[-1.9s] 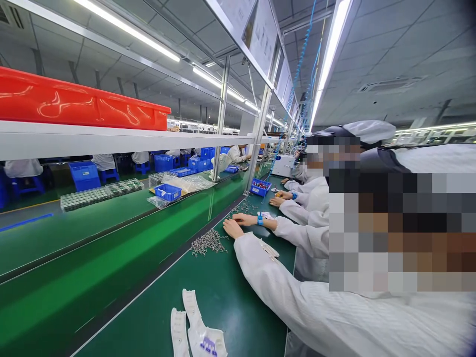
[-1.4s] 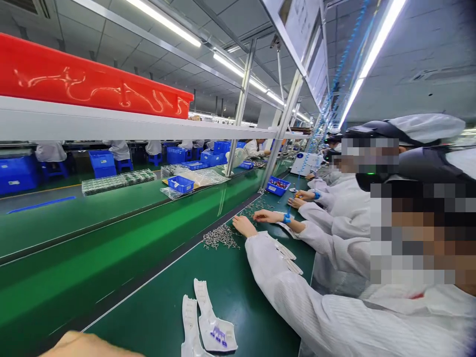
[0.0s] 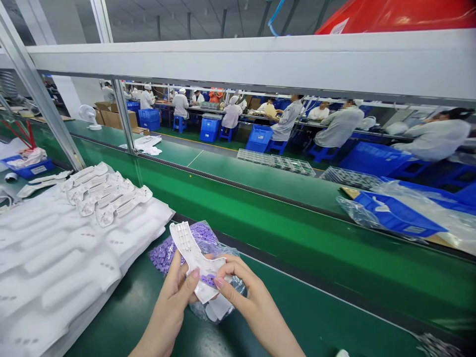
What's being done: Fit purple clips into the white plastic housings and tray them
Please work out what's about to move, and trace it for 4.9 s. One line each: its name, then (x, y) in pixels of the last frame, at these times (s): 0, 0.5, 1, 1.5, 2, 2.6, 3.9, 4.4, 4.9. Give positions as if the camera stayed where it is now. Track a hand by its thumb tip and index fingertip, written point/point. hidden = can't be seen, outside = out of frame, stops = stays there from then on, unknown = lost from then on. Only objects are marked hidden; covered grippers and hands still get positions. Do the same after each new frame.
left hand: (201, 263)/(189, 241) (212, 274)/(206, 249) (207, 272)/(196, 243) (204, 274)/(197, 244) (211, 278)/(202, 251) (211, 279)/(203, 252) unknown
right hand: (216, 275)/(218, 287) (217, 275)/(221, 278) (213, 281)/(209, 269) (212, 277)/(210, 271) (213, 284)/(209, 270) (212, 287)/(207, 268) unknown

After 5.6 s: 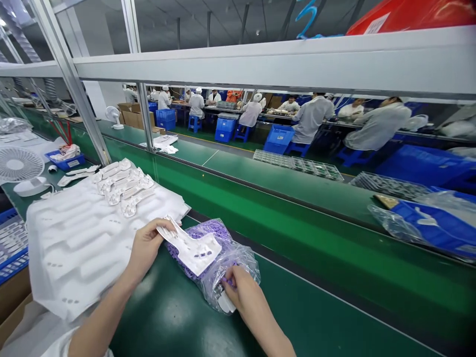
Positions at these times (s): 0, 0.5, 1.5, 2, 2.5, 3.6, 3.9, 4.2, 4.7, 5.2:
white plastic housing: (190, 249) (224, 264) (225, 260) (226, 262) (225, 261) (325, 336) outside stops
purple clip: (227, 281) (236, 273) (233, 274) (232, 276) (229, 275) hidden hidden hidden outside outside
white plastic housing: hidden hidden hidden hidden hidden (132, 191) (136, 201) (134, 199) (203, 256) (210, 259)
purple clip: hidden hidden hidden hidden hidden hidden hidden (231, 268) (237, 270) (249, 256)
left hand: (169, 230)/(173, 231) (190, 251)/(205, 251) (232, 274)/(230, 264) (227, 272)/(225, 256) (230, 277)/(224, 267) (140, 197)/(136, 193) (142, 202)/(130, 198) (142, 194)/(134, 196) (202, 251)/(199, 233) (209, 259)/(200, 234)
right hand: (228, 279)/(230, 282) (243, 271)/(241, 275) (235, 268)/(238, 261) (238, 268)/(238, 263) (235, 276)/(235, 264) unknown

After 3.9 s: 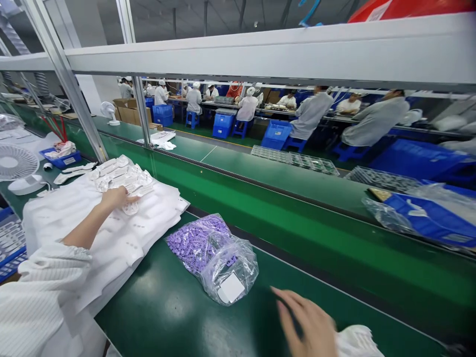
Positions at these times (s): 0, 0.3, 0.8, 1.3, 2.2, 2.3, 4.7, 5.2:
white plastic housing: (135, 197) (134, 196) (203, 250) (210, 252) (221, 258) (220, 258) hidden hidden
purple clip: hidden (231, 261) (237, 262) (249, 249) (229, 272) (229, 271) hidden hidden
left hand: (141, 198)/(129, 195) (141, 190)/(133, 193) (202, 245)/(199, 228) (209, 253)/(199, 229) (230, 267)/(221, 243) (230, 266)/(220, 242) unknown
right hand: (267, 297)/(260, 286) (228, 262)/(226, 258) (238, 257)/(236, 255) (251, 254)/(248, 247) (231, 266)/(232, 260) (233, 266)/(232, 259) unknown

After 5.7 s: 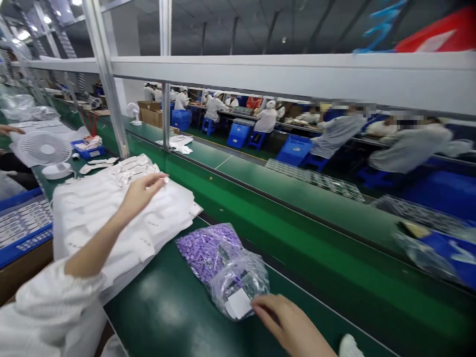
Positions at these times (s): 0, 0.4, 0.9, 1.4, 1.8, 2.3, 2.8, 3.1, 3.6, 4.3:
white plastic housing: hidden (163, 184) (209, 209) (236, 294) (236, 276) (231, 267) (231, 268) (232, 266) (230, 264) (231, 263)
purple clip: hidden (241, 284) (243, 277) (268, 299) (250, 285) (244, 278) (245, 280) (245, 280) (243, 279) (242, 277)
left hand: (163, 181)/(165, 179) (159, 190)/(156, 186) (189, 214)/(188, 223) (220, 251)/(214, 269) (214, 240)/(204, 265) (238, 270)/(227, 258) (242, 277)/(236, 279) (244, 281)/(233, 275) (243, 278)/(233, 274) (242, 276)/(234, 272)

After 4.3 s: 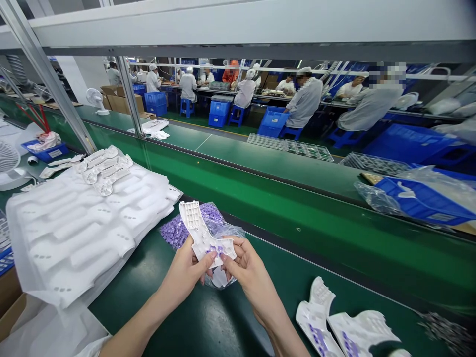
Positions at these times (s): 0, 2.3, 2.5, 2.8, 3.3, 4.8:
white plastic housing: (205, 239) hidden hidden hidden (359, 329) (359, 329)
white plastic housing: hidden (166, 229) (179, 235) (185, 238) (183, 237) (207, 246)
left hand: (216, 249)/(211, 247) (158, 218)/(173, 213) (176, 225)/(183, 218) (185, 231)/(185, 221) (184, 230)/(183, 219) (212, 252)/(205, 229)

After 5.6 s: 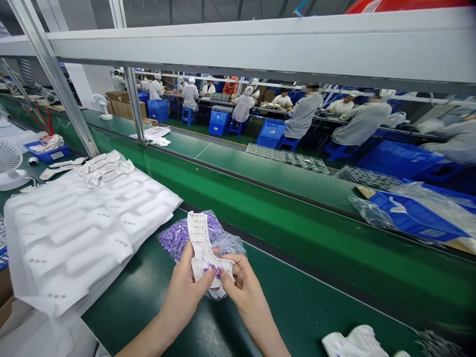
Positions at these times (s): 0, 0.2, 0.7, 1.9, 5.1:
white plastic housing: (206, 254) (205, 253) (206, 250) (210, 251) (344, 341)
right hand: (220, 264)/(220, 261) (220, 268)/(219, 258) (220, 267)/(217, 260) (217, 266)/(219, 271) (186, 262)/(187, 250)

